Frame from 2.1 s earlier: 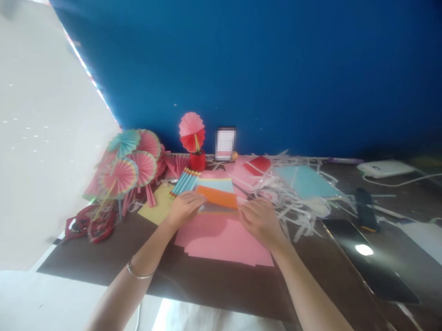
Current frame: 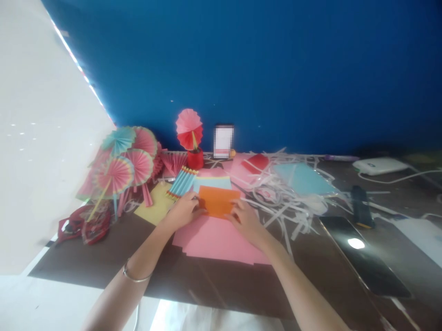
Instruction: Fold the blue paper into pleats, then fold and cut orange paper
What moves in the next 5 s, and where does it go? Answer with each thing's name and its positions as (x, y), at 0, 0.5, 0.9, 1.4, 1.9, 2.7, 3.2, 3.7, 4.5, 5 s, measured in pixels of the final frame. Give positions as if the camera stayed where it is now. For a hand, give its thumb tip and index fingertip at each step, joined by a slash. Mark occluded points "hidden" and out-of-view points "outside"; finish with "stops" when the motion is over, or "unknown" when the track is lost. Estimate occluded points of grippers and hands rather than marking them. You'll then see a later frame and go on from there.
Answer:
orange paper sheet: (219, 201) (219, 201) (219, 202) (218, 202) (217, 201) (220, 204) (213, 190) (221, 185) stops
left hand: (205, 210)/(198, 210) (204, 210)/(200, 207) (205, 219)/(212, 219) (208, 218)/(209, 218) (212, 214)/(215, 213) (207, 210)/(213, 211) (196, 198)/(201, 195) (209, 200)/(193, 178) (201, 192)/(209, 194) (199, 191)/(208, 195)
right hand: (227, 213)/(233, 221) (226, 213)/(234, 221) (231, 214)/(233, 217) (235, 215)/(229, 220) (226, 214)/(220, 216) (229, 217)/(233, 226) (247, 202)/(243, 204) (237, 198)/(236, 194) (238, 199)/(236, 197) (237, 198)/(237, 199)

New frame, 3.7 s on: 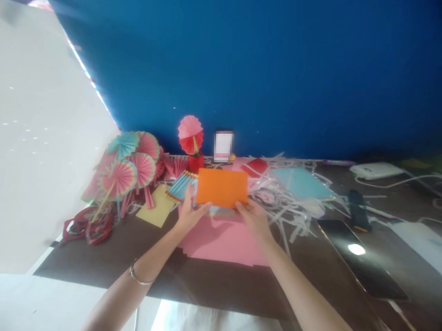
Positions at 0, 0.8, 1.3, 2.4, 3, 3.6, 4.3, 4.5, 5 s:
orange paper sheet: (222, 188) (225, 187) (224, 188) (220, 194) (229, 189) (227, 189) (224, 205) (226, 206) (233, 204)
left hand: (210, 203)/(195, 181) (202, 194)/(210, 196) (200, 194)/(209, 198) (216, 212)/(207, 192) (210, 206)/(206, 198) (212, 212)/(216, 204) (211, 213)/(220, 212) (212, 214)/(217, 215) (198, 207)/(200, 209)
right hand: (237, 201)/(236, 197) (237, 201)/(236, 200) (237, 201)/(237, 202) (228, 208)/(228, 207) (235, 204)/(236, 204) (233, 204)/(233, 201) (226, 216)/(219, 214) (230, 216)/(220, 215) (245, 209)/(231, 208)

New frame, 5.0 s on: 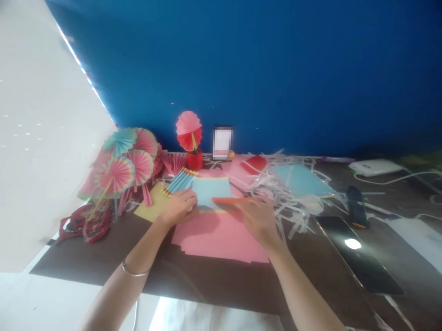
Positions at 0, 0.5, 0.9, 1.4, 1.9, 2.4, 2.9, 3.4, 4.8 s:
orange paper sheet: (231, 201) (219, 203) (214, 200) (217, 197) (213, 210) (212, 215) (214, 227) (211, 227) (215, 231)
left hand: (196, 204)/(198, 206) (211, 212)/(216, 213) (197, 199)/(200, 198) (214, 219)/(218, 216) (211, 219)/(219, 211) (211, 216)/(219, 212) (205, 198)/(204, 202) (201, 196)/(203, 195) (206, 200)/(206, 204)
right hand: (244, 206)/(229, 205) (224, 216)/(220, 218) (235, 210)/(236, 220) (229, 203)/(228, 206) (224, 211)/(225, 209) (231, 209)/(226, 204) (230, 207)/(226, 207) (227, 211)/(225, 210) (231, 203)/(231, 207)

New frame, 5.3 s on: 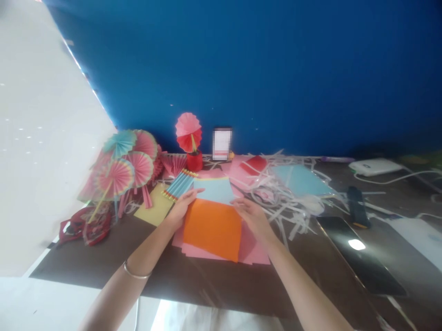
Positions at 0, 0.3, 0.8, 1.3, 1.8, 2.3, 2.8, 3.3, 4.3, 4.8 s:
orange paper sheet: (213, 229) (215, 216) (217, 198) (211, 202) (210, 203) (209, 202) (210, 202) (209, 200) stops
black-handled scissors: (243, 193) (244, 194) (246, 195) (247, 195) (248, 196) (254, 191) (267, 192) (265, 192) (275, 184) (297, 186)
left hand: (198, 193)/(202, 190) (196, 194)/(200, 187) (199, 195)/(192, 176) (201, 200)/(199, 193) (200, 203)/(203, 195) (199, 202)/(202, 193) (199, 203)/(204, 194) (196, 201)/(203, 192) stops
right hand: (234, 203)/(230, 205) (240, 199)/(235, 197) (242, 196)/(239, 200) (257, 200)/(255, 198) (254, 199)/(256, 196) (263, 198)/(260, 191) (275, 198)/(280, 192) (271, 197)/(273, 192) (279, 192)/(281, 186) (295, 192)/(300, 187)

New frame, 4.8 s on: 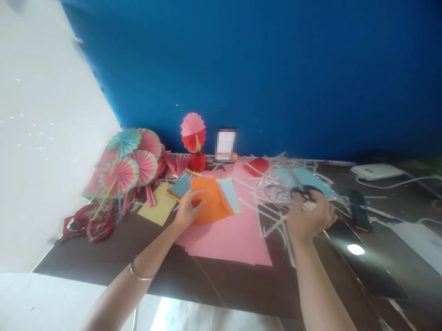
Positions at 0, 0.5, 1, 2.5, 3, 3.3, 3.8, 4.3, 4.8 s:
orange paper sheet: (211, 200) (205, 190) (200, 185) stops
black-handled scissors: (301, 188) (262, 196) (243, 207) (242, 212) (241, 211) stops
left hand: (202, 200)/(204, 192) (197, 195)/(199, 186) (192, 188)/(188, 179) (196, 191)/(193, 180) stops
right hand: (299, 194)/(304, 189) (254, 198)/(255, 208) (238, 210)/(248, 222) (241, 211)/(245, 228) stops

